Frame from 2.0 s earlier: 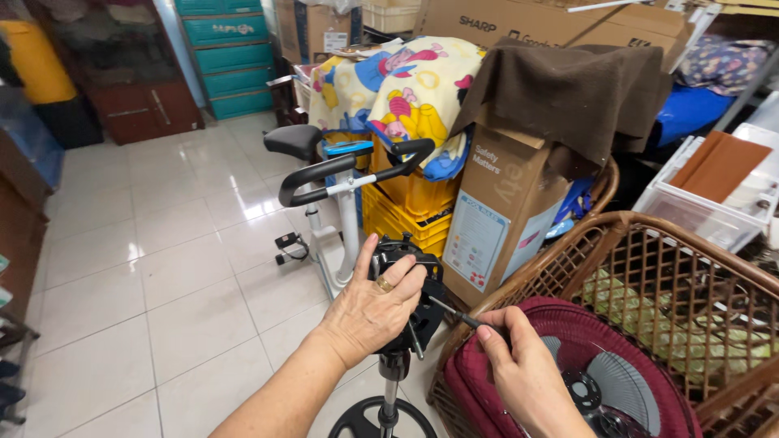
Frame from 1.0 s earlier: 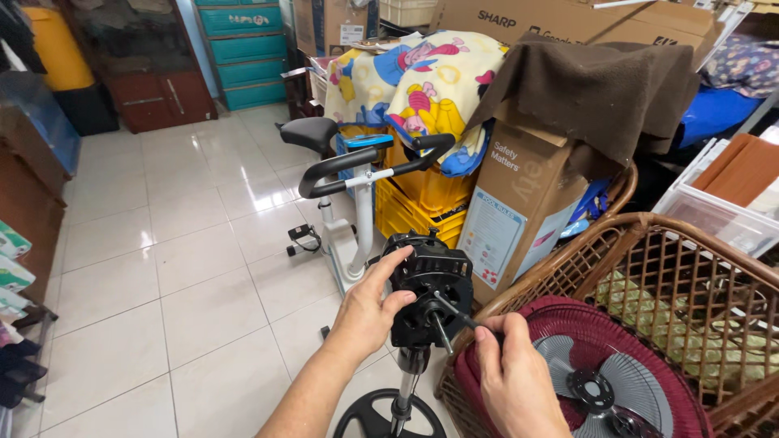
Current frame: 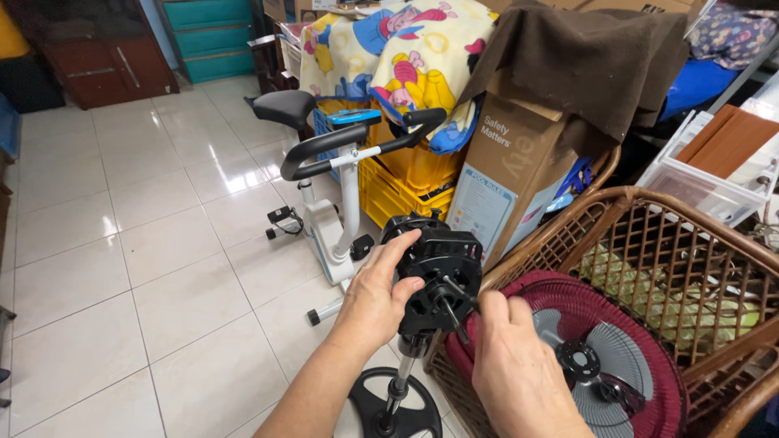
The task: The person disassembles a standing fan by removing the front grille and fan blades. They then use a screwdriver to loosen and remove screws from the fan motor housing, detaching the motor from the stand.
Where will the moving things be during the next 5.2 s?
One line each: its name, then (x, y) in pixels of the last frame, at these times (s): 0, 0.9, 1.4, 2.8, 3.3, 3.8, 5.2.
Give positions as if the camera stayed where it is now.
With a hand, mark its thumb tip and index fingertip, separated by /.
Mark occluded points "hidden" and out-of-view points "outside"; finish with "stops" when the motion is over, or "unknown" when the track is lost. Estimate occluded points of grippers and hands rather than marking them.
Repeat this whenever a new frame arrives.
small black-handled screwdriver: (470, 299) (476, 302) (474, 299) (520, 325) (519, 336) (513, 329) (403, 258)
left hand: (419, 283)/(414, 232) (436, 293)/(449, 279) (444, 290)/(448, 277) (443, 295)/(449, 291) (442, 286)/(444, 287) (446, 292)/(446, 295) (418, 271)/(419, 287)
right hand: (486, 327)/(492, 313) (498, 323)/(496, 303) (490, 326)/(494, 299) (531, 338)/(535, 318) (533, 349)/(538, 331) (531, 344)/(533, 325) (445, 329)/(450, 317)

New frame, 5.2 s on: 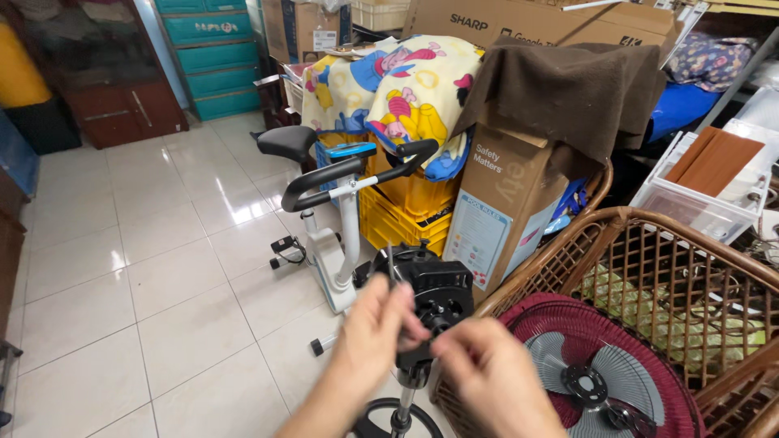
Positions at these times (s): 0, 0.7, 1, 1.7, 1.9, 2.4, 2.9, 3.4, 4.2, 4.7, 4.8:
small black-handled screwdriver: (394, 280) (408, 263) (405, 270) (404, 271) stops
left hand: (408, 292)/(410, 308) (434, 271)/(419, 261) (432, 293)/(421, 259) stops
right hand: (436, 348)/(442, 337) (437, 314)/(451, 306) (439, 309)/(453, 315) (435, 309)/(453, 303) (436, 308)/(451, 315) (435, 309)/(448, 311) stops

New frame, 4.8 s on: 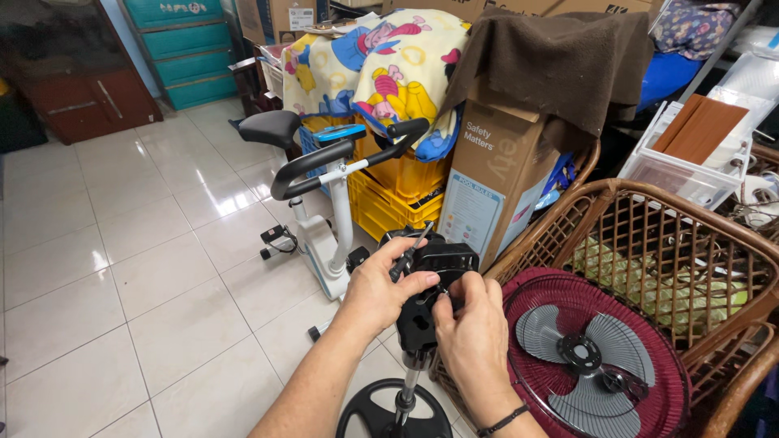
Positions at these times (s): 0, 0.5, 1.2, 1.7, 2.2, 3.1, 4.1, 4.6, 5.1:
small black-handled screwdriver: (405, 255) (405, 256) (405, 256) (406, 256) (406, 256) (405, 256) (384, 244) (536, 294) (638, 315)
small metal screw: (444, 291) (444, 291) hidden hidden (440, 288) (446, 287) (572, 337) (643, 366) outside
left hand: (436, 279)/(424, 244) (435, 279)/(423, 245) (436, 280)/(424, 244) (436, 280)/(423, 244) (435, 278)/(423, 244) (435, 281)/(422, 245) (414, 253)/(407, 229) (568, 311)/(560, 279) (665, 330)/(653, 312)
right hand: (443, 299)/(458, 294) (443, 296)/(457, 297) (440, 295)/(455, 290) (443, 294)/(455, 298) (435, 295)/(456, 297) (443, 290)/(459, 303) (485, 325)/(490, 319) (661, 376)/(667, 369) outside

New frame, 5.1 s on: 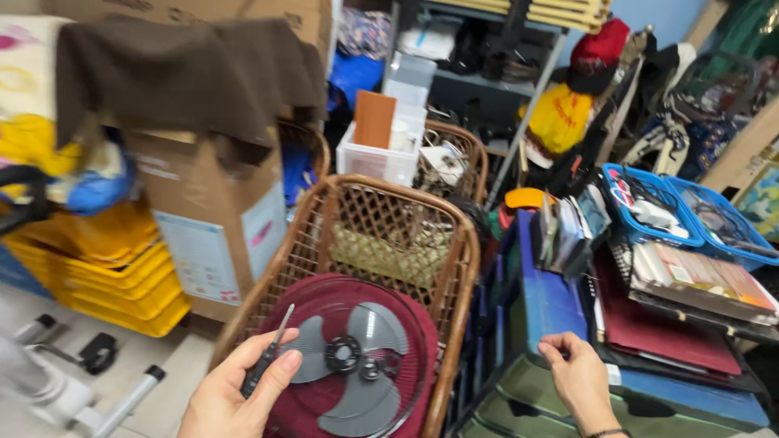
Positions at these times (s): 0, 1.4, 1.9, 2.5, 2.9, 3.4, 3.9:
small black-handled screwdriver: (268, 353) (330, 332) (345, 319) outside outside outside outside
small metal screw: (543, 343) (543, 296) hidden hidden hidden hidden hidden
left hand: (292, 359)/(292, 336) (352, 335)/(347, 326) (363, 321)/(360, 315) outside outside outside outside
right hand: (541, 344)/(545, 342) (549, 299)/(547, 295) (517, 288)/(516, 280) outside outside outside outside

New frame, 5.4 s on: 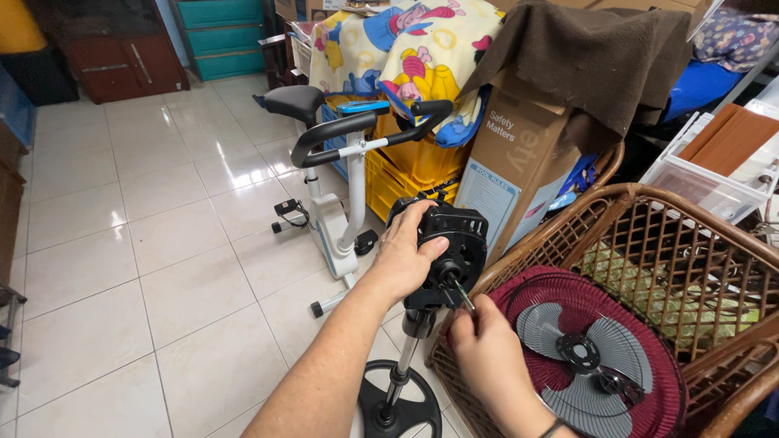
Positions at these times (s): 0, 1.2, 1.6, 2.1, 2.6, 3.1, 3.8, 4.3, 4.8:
small black-handled screwdriver: (460, 316) (470, 307) (467, 314) (471, 306) (483, 304) (487, 304) (479, 309) stops
right hand: (461, 310)/(467, 314) (461, 309)/(467, 312) (474, 318)/(466, 325) (470, 313)/(478, 318) (480, 312)/(486, 311) (487, 316)/(494, 314) (484, 311)/(492, 314) stops

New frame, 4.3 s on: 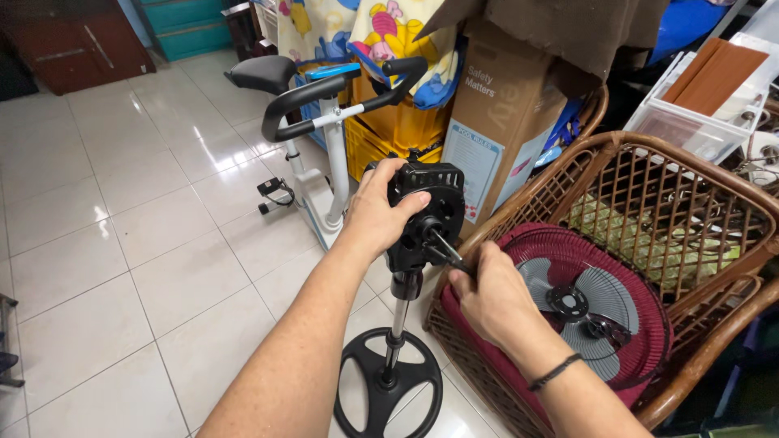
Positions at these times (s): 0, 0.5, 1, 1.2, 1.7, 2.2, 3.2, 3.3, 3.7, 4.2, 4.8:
small black-handled screwdriver: (460, 266) (462, 267) (452, 262) (451, 265) (453, 267) (449, 270) (437, 274) (436, 273) (436, 263) (434, 267) (448, 278)
left hand: (425, 198)/(404, 165) (424, 197)/(404, 163) (423, 195)/(404, 161) (422, 195)/(404, 161) (421, 197)/(400, 160) (418, 198)/(399, 163) (416, 192)/(397, 160) (416, 189)/(398, 157) (420, 180)/(401, 153) (421, 187)/(403, 158) (415, 268)/(422, 249)
right hand: (459, 272)/(473, 265) (460, 270)/(473, 264) (457, 263)/(462, 266) (460, 269)/(462, 281) (460, 269)/(464, 277) (455, 276)/(448, 288) (450, 272)/(432, 281) (451, 271)/(430, 279) (451, 257)/(431, 268) (448, 266)/(431, 273) (457, 270)/(441, 279)

